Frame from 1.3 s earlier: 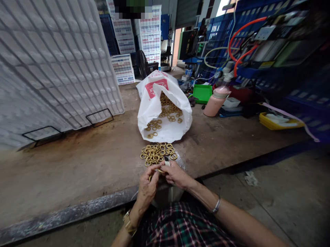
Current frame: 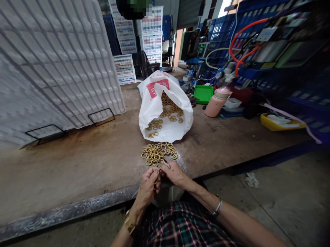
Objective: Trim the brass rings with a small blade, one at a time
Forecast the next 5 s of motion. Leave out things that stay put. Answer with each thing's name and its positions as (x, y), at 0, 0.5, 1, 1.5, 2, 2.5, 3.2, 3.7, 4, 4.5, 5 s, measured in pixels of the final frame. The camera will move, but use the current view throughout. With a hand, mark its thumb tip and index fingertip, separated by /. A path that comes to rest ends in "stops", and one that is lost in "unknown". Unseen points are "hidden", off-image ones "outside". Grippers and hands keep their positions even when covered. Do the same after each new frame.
small blade with white handle: (167, 164) (167, 168) (163, 167) (160, 156) (162, 154) (158, 162) (148, 166) (158, 164) (161, 164) (165, 165) (166, 171)
small stack of brass rings: (156, 183) (154, 183) (151, 183) (149, 183) (148, 182) (146, 183) (141, 185) (147, 187) (150, 189) (156, 191) (155, 194)
brass ring: hidden hidden hidden hidden hidden hidden hidden (150, 168) (154, 171) (159, 174) (158, 176)
left hand: (158, 169)/(160, 174) (157, 169)/(159, 173) (158, 172)/(160, 178) (150, 168)/(151, 173) (151, 170)/(150, 173) (148, 168)/(148, 172) (144, 170)/(143, 175) (152, 170)/(151, 164) (155, 170)/(154, 172) (159, 174)/(159, 177) (158, 177)/(158, 182)
right hand: (160, 164)/(162, 171) (163, 168)/(159, 169) (168, 170)/(163, 169) (160, 158)/(159, 155) (162, 155)/(160, 153) (158, 163)/(157, 160) (153, 165)/(149, 164) (153, 167)/(155, 170) (154, 166)/(157, 170) (160, 168)/(163, 175) (161, 169)/(159, 175)

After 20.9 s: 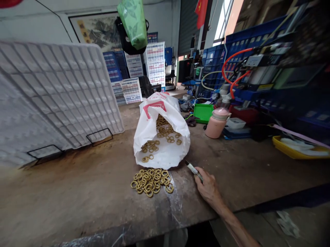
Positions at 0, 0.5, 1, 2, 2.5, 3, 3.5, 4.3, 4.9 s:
small blade with white handle: (192, 169) (193, 169) (193, 169) (193, 169) (193, 170) (196, 170) (186, 184) (158, 179) (177, 186)
pile of brass rings: (151, 180) (151, 180) (151, 180) (151, 180) (151, 180) (151, 180) (151, 180) (151, 184) (146, 189)
right hand: (197, 176)/(193, 170) (196, 176)/(193, 169) (196, 176)/(193, 169) (196, 176)/(193, 169) (197, 176)/(193, 170) (200, 177)/(196, 170) (186, 188)/(182, 183) (159, 181)/(154, 175) (172, 185)/(171, 181)

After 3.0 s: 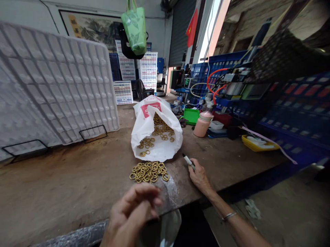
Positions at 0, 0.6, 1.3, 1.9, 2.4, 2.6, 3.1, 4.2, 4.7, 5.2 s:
small blade with white handle: (188, 161) (180, 173) (156, 170) (173, 174) (165, 180) (165, 179) (167, 178) (156, 194) (157, 195) (155, 191)
right hand: (191, 167)/(188, 161) (180, 176)/(177, 172) (157, 172)/(152, 167) (169, 173)/(167, 171) (166, 181)/(162, 177) (168, 181)/(162, 178) (162, 180)/(160, 181) (149, 196)/(151, 204) (150, 197)/(152, 205) (154, 194)/(149, 193)

